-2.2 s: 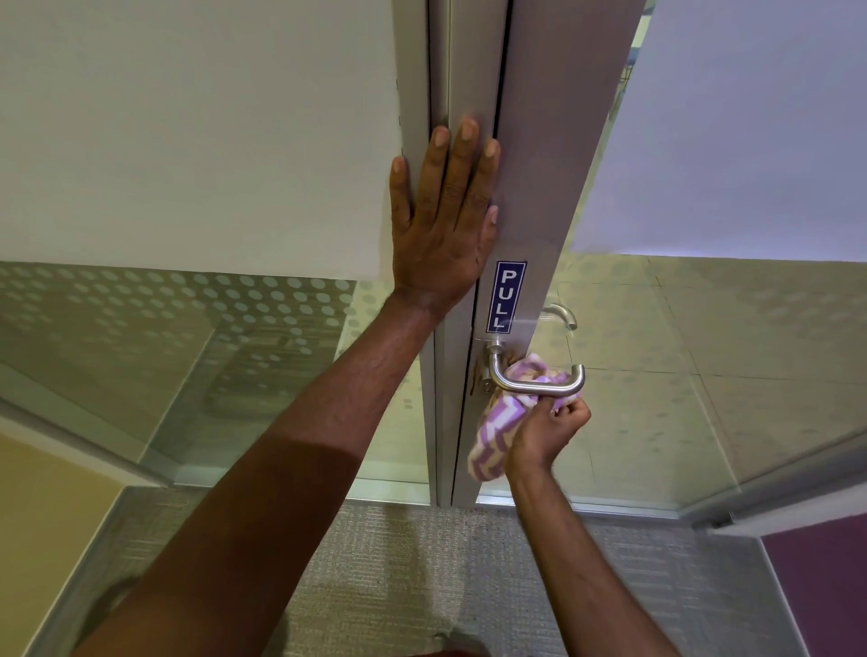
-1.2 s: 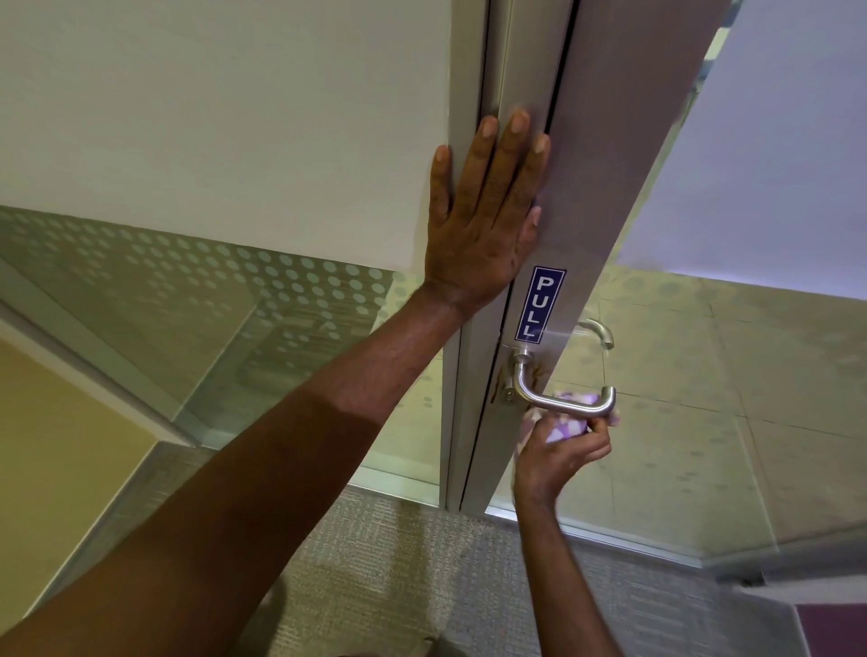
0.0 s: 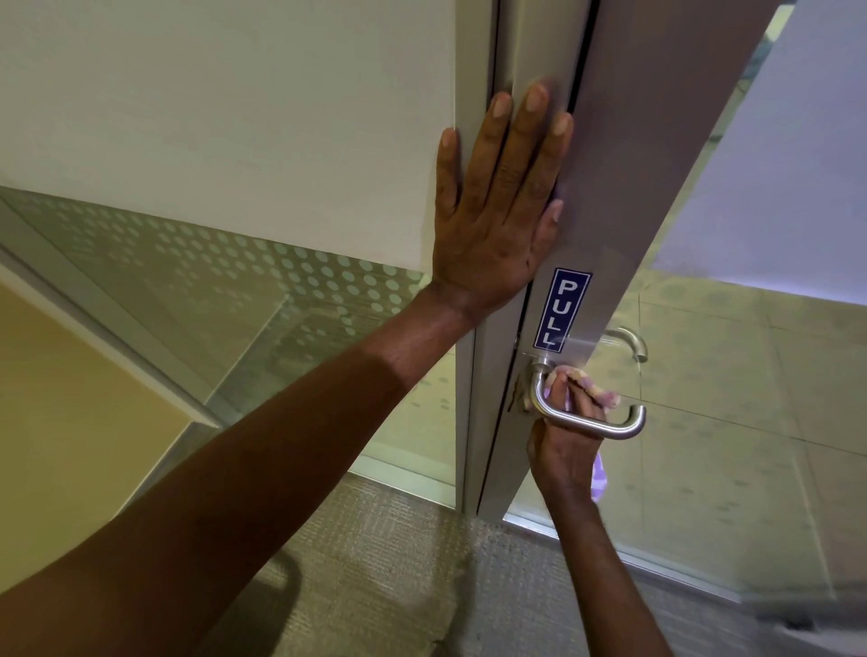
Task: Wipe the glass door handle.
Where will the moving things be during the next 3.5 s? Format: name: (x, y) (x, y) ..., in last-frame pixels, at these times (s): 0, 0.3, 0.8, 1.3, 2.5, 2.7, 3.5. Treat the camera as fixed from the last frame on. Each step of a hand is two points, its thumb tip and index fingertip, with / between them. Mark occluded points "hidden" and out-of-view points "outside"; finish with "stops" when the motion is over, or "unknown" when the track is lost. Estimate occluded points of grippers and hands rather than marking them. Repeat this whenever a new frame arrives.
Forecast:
purple and white zigzag towel: (591, 404) (569, 413) (594, 395) (590, 402) (584, 458) (588, 406) (579, 415)
right hand: (562, 422)/(560, 380) (554, 436)/(541, 416) (557, 428)/(552, 388) (561, 428)/(552, 393) (553, 477)/(538, 436) (545, 430)/(544, 397) (544, 436)/(538, 412)

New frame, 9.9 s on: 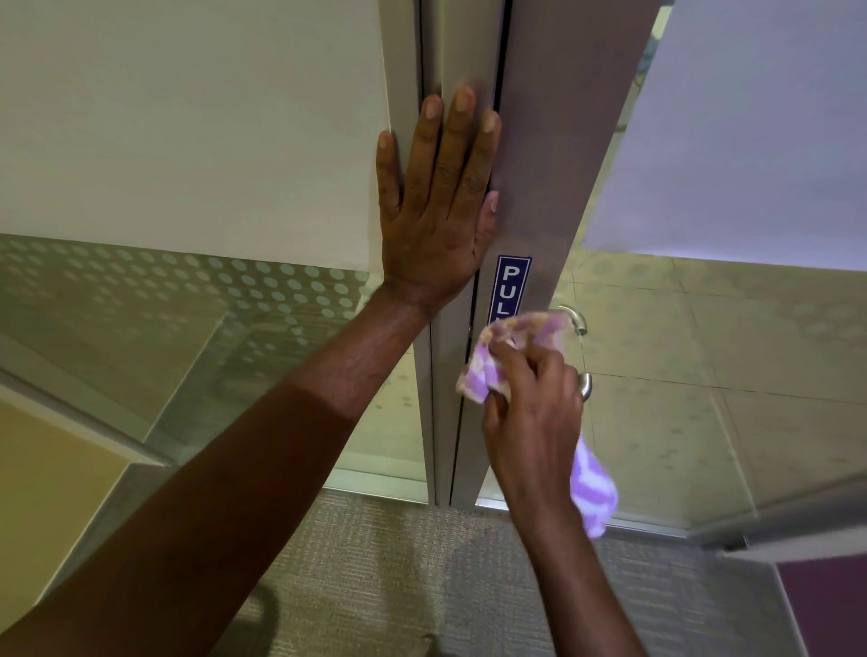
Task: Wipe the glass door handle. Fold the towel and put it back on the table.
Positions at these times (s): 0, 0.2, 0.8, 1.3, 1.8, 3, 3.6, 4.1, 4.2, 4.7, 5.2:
purple and white zigzag towel: (542, 363) (560, 408) (556, 382) (547, 422) (552, 531) outside outside outside outside outside outside
left hand: (480, 183)/(467, 122) (481, 182)/(469, 120) (481, 183)/(471, 120) (482, 183)/(472, 120) (499, 200)/(470, 122) (657, 650)/(603, 615) (575, 629)/(576, 642) (564, 642)/(569, 646) (549, 629)/(563, 637) outside outside
right hand: (504, 395)/(500, 344) (491, 402)/(479, 364) (569, 417)/(548, 373) (560, 427)/(577, 378) (602, 488)/(574, 443) (674, 653)/(640, 611) (718, 637)/(737, 601) outside/(691, 648) outside/(674, 634) outside/(605, 645) outside

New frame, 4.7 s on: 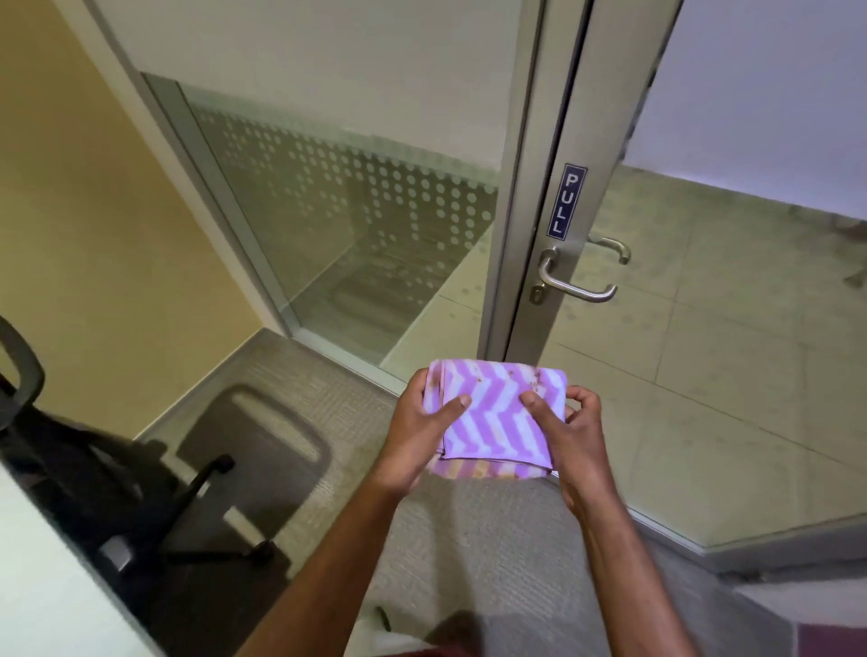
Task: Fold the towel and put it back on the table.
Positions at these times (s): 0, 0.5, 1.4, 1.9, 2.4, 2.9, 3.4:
purple and white zigzag towel: (493, 417) (323, 492) outside outside outside outside outside
left hand: (463, 397)/(452, 379) (276, 487)/(253, 464) outside outside outside outside outside
right hand: (521, 395)/(552, 393) (370, 480)/(381, 453) outside outside outside outside outside

